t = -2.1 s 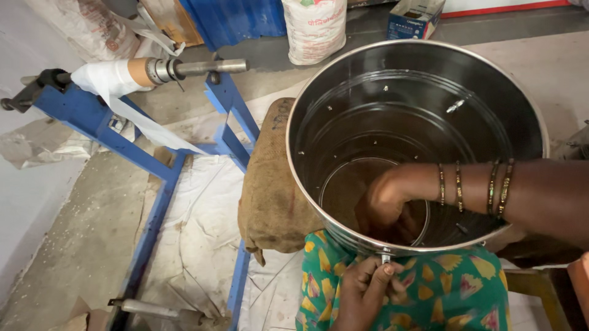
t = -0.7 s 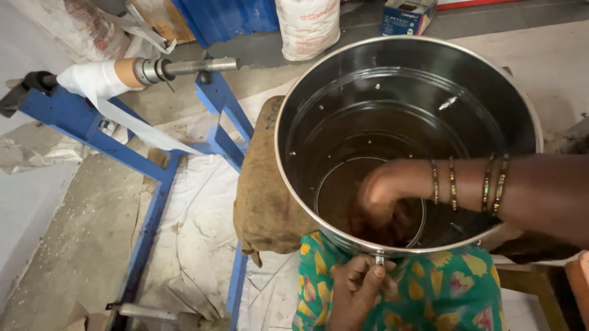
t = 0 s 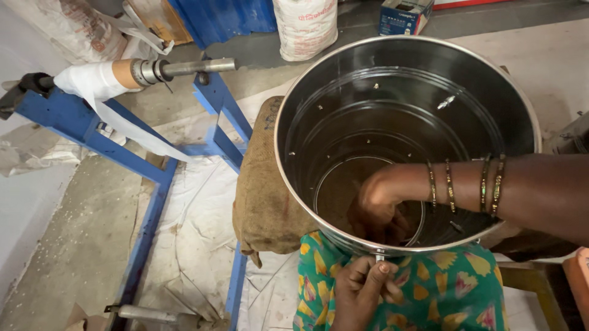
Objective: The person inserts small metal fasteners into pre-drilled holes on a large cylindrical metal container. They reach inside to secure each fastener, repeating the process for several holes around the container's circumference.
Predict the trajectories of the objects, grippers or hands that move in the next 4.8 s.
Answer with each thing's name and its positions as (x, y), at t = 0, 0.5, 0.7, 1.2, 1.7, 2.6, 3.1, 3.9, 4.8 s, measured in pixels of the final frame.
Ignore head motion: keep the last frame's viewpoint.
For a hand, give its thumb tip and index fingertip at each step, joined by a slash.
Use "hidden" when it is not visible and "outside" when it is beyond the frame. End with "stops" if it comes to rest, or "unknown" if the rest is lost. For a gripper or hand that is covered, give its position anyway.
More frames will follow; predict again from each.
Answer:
left hand: (383, 262)/(394, 273) (384, 264)/(393, 274) (384, 265)/(393, 274) (359, 249)/(373, 258) (286, 195)/(284, 179) (351, 227)/(348, 224) (390, 237)/(366, 205) (374, 238)/(334, 202) (366, 231)/(318, 201)
right hand: (374, 247)/(375, 236) (374, 249)/(376, 237) (371, 249)/(373, 238) (342, 178)/(350, 169) (372, 263)/(367, 210) (510, 178)/(497, 180) (558, 108)/(505, 117) (499, 181)/(468, 184) (483, 216)/(484, 200)

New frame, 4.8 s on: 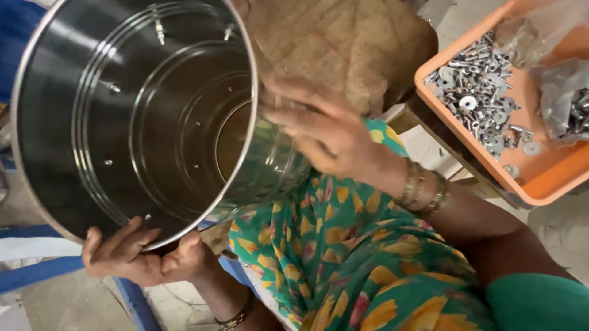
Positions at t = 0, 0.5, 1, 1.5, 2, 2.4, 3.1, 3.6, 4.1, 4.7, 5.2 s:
large steel cylindrical container: (161, 124) (161, 122) (175, 124) (176, 121) (177, 122) (178, 124) (180, 129) (152, 145) (195, 193) stops
flat metal washer: hidden hidden hidden hidden hidden hidden hidden (403, 129) (297, 235) (289, 233) (289, 241)
small metal bolt: hidden hidden hidden hidden hidden hidden hidden hidden hidden (335, 218) (311, 235)
left hand: (196, 238)/(153, 237) (141, 263)/(116, 243) (138, 260)/(110, 242) (155, 253)/(121, 238) (153, 248)/(123, 226) (159, 253)/(123, 230) (164, 251)/(140, 223) (209, 242)/(183, 244) (296, 246)/(289, 237) (288, 242)/(287, 241) (287, 251)/(286, 245)
right hand: (291, 127)/(274, 116) (564, 76)/(558, 73) (535, 124)/(537, 129) (500, 143)/(507, 142) (532, 135)/(532, 138) (506, 119)/(520, 121) (498, 119)/(516, 120) (403, 134)/(398, 134) (311, 221)/(313, 232) (337, 224)/(323, 204) (321, 237)/(313, 231)

